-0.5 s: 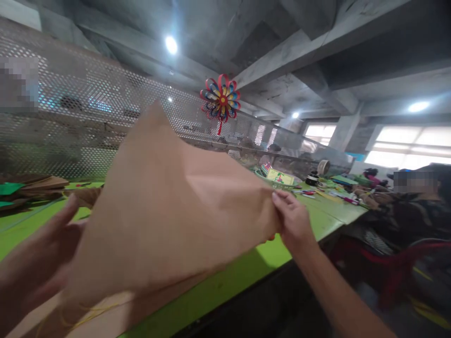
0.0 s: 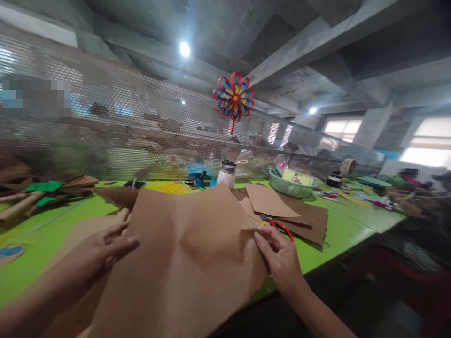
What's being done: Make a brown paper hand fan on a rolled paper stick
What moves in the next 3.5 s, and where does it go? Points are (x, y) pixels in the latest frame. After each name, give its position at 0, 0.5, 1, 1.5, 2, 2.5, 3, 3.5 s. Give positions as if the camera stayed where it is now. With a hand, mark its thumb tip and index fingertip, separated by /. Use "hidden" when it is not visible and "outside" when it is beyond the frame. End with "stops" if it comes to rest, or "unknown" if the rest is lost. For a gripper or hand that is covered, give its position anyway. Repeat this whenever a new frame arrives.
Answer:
large brown paper sheet: (187, 258) (186, 260) (190, 267) (195, 245) (189, 259) (189, 254) (194, 235) (200, 168)
left hand: (145, 237)/(144, 221) (135, 234)/(141, 216) (133, 239)/(143, 214) (127, 232)/(136, 212) (129, 228)/(135, 209) (129, 224)/(135, 207) (133, 231)/(137, 222) (165, 186)/(166, 191)
right hand: (255, 236)/(253, 233) (258, 280)/(266, 295) (270, 280)/(259, 259) (263, 265)/(255, 252) (259, 270)/(252, 259) (262, 268)/(253, 258) (261, 222)/(250, 218) (248, 147)/(242, 148)

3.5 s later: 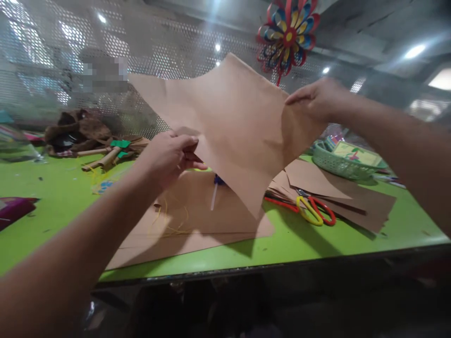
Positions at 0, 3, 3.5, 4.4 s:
large brown paper sheet: (236, 127) (230, 209) stops
left hand: (203, 142)/(204, 146) (184, 228)/(179, 220) (179, 226)/(171, 206) (176, 227)/(168, 206)
right hand: (298, 102)/(288, 105) (288, 222)/(291, 227) (288, 222)/(292, 227) (289, 226)/(295, 232)

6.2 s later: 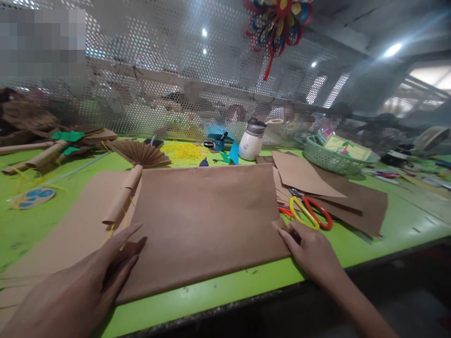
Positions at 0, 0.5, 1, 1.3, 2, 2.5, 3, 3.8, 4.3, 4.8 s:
right hand: (283, 231)/(290, 239) (285, 230)/(285, 223) (286, 233)/(283, 230) (285, 233)/(283, 230) outside/(191, 286) outside/(187, 285) outside/(221, 274) (305, 287)/(297, 251) (305, 289)/(297, 254) (305, 269)/(298, 248)

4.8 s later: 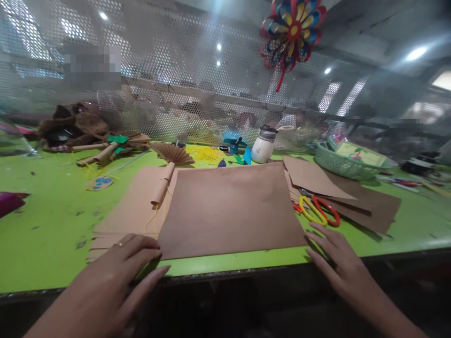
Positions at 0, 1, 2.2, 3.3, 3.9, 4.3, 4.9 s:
large brown paper sheet: (231, 209) (222, 205) (230, 208) hidden (228, 207) stops
red-handled scissors: (297, 207) (297, 207) (331, 205) (334, 246) (347, 264) (335, 251) (338, 261)
left hand: (165, 267)/(165, 259) (219, 234)/(214, 243) (219, 230)/(209, 238) unknown
right hand: (312, 252)/(305, 235) (264, 213)/(259, 214) (352, 216)/(340, 208) (367, 264)/(340, 244) (380, 285)/(346, 252) (366, 272)/(333, 241) (379, 288)/(343, 254)

